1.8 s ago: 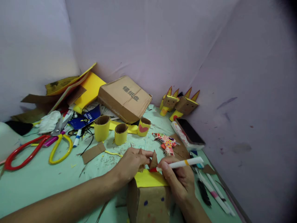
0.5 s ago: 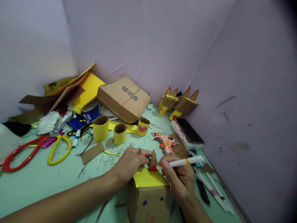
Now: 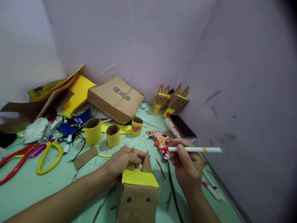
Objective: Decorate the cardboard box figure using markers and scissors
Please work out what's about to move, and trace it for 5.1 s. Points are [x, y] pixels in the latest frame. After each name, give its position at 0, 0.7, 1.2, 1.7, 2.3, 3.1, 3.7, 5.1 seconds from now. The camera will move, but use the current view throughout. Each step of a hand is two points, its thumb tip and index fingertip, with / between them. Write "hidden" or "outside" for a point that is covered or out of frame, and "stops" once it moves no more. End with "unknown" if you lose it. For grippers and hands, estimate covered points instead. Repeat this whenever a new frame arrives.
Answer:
white marker with red tip and orange band: [191, 149] [178, 157] [178, 157] [178, 158] [191, 165] [183, 176] [183, 176] [186, 182]
left hand: [141, 165]/[154, 165] [145, 166]/[156, 162] [143, 166]/[154, 164] [143, 163]/[153, 162] [146, 164]/[153, 164] stops
right hand: [177, 144]/[171, 146] [163, 154]/[159, 157] [164, 154]/[160, 159] [164, 156]/[160, 163] [175, 160]/[169, 161] [167, 169]/[160, 172] [167, 170]/[162, 179] [169, 175]/[163, 182]

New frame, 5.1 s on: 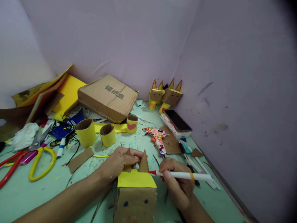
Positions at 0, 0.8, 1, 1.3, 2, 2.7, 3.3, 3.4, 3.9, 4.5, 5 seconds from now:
white marker with red tip and orange band: [181, 175] [182, 173] [181, 172] [181, 171] [182, 168] [182, 164] [178, 167] [178, 168] stops
left hand: [143, 161]/[149, 162] [142, 162]/[148, 164] [143, 163]/[147, 166] [143, 163]/[151, 163] [143, 165]/[152, 163] [144, 167]/[153, 165] [145, 166]/[153, 166] [144, 166]/[152, 164] [144, 166]/[150, 167] [145, 166]/[148, 171] [145, 167]/[149, 170]
right hand: [164, 170]/[159, 177] [166, 168]/[160, 176] [165, 166]/[159, 172] [165, 164]/[158, 168] [166, 161]/[159, 169] [168, 158]/[160, 164] [164, 160]/[157, 170] [163, 162]/[157, 173] [161, 163]/[155, 174] stops

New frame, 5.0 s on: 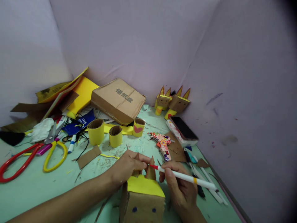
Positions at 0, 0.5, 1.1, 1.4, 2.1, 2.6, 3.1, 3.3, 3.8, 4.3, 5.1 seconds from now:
white marker with red tip and orange band: [182, 177] [183, 176] [179, 178] [176, 178] [178, 177] [189, 177] [185, 173] [185, 174] [188, 176] [187, 177] [197, 177]
left hand: [152, 170]/[155, 174] [151, 169]/[156, 174] [149, 168]/[151, 174] [150, 168]/[151, 175] [149, 168]/[152, 173] [148, 168]/[154, 170] [148, 167]/[155, 168] [148, 168]/[153, 171] [148, 168]/[152, 172] [151, 169]/[155, 172] [149, 165]/[155, 165]
right hand: [167, 168]/[162, 180] [166, 168]/[162, 181] [163, 170]/[158, 181] [161, 172]/[157, 184] [164, 170]/[158, 181] [173, 167]/[166, 178] [170, 165]/[164, 173] [170, 166]/[165, 175] [173, 168]/[167, 178] [173, 171]/[170, 184] [179, 164]/[172, 157]

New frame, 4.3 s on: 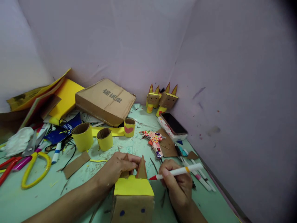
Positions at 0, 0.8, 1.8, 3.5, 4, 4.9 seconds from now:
white marker with red tip and orange band: [176, 172] [185, 170] [163, 171] hidden hidden [152, 145]
cardboard box head with yellow top and pointed ears: [133, 198] [131, 194] [133, 183] [132, 169] [130, 159] [128, 184]
left hand: [141, 169]/[146, 171] [138, 165]/[146, 164] [123, 193]/[134, 151] [121, 171]/[127, 158] [120, 172]/[125, 148] [125, 200]/[129, 155]
right hand: [163, 168]/[161, 181] [168, 160]/[161, 154] [150, 174]/[150, 157] unknown

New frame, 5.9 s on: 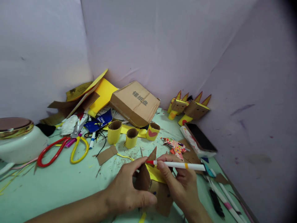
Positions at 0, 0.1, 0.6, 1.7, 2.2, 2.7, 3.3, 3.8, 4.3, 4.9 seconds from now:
white marker with red tip and orange band: [176, 165] [176, 165] [177, 163] [184, 162] [188, 160] [186, 162] [205, 164] [208, 169] [202, 167] [202, 166]
cardboard box head with yellow top and pointed ears: [155, 187] [155, 187] [156, 188] [159, 189] [159, 187] [158, 185] [159, 180] [159, 186] stops
left hand: [159, 202]/[154, 162] [159, 203]/[154, 163] [161, 204]/[156, 163] [160, 205]/[157, 161] [159, 206]/[156, 160] [154, 201]/[152, 159] [152, 186]/[154, 155] [152, 194]/[146, 156] stops
right hand: [160, 161]/[157, 164] [159, 161]/[156, 165] [161, 159]/[158, 163] [166, 156]/[164, 159] [170, 154]/[166, 157] [167, 155]/[164, 157] [185, 153]/[180, 155] [189, 158]/[184, 162] [185, 158]/[181, 159] [185, 157]/[180, 159]

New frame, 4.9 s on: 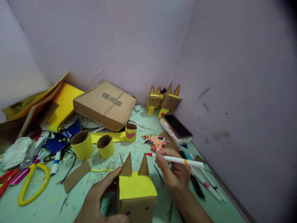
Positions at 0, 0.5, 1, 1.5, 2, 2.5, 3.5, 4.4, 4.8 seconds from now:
white marker with red tip and orange band: [174, 160] [175, 159] [175, 158] [175, 159] [177, 158] [178, 159] [181, 160] [175, 160] [171, 160]
left hand: [125, 216]/[124, 165] [125, 218]/[124, 165] [126, 217]/[123, 166] [125, 216]/[123, 165] [125, 216]/[124, 166] [126, 215]/[124, 164] [125, 210]/[123, 164] [124, 204]/[125, 161] [125, 204]/[125, 162]
right hand: [159, 154]/[155, 159] [158, 154]/[155, 157] [159, 153]/[155, 154] [158, 153]/[156, 155] [159, 153]/[157, 155] [160, 154]/[158, 156] [164, 154]/[161, 163] [160, 158]/[158, 166] [157, 159]/[156, 166]

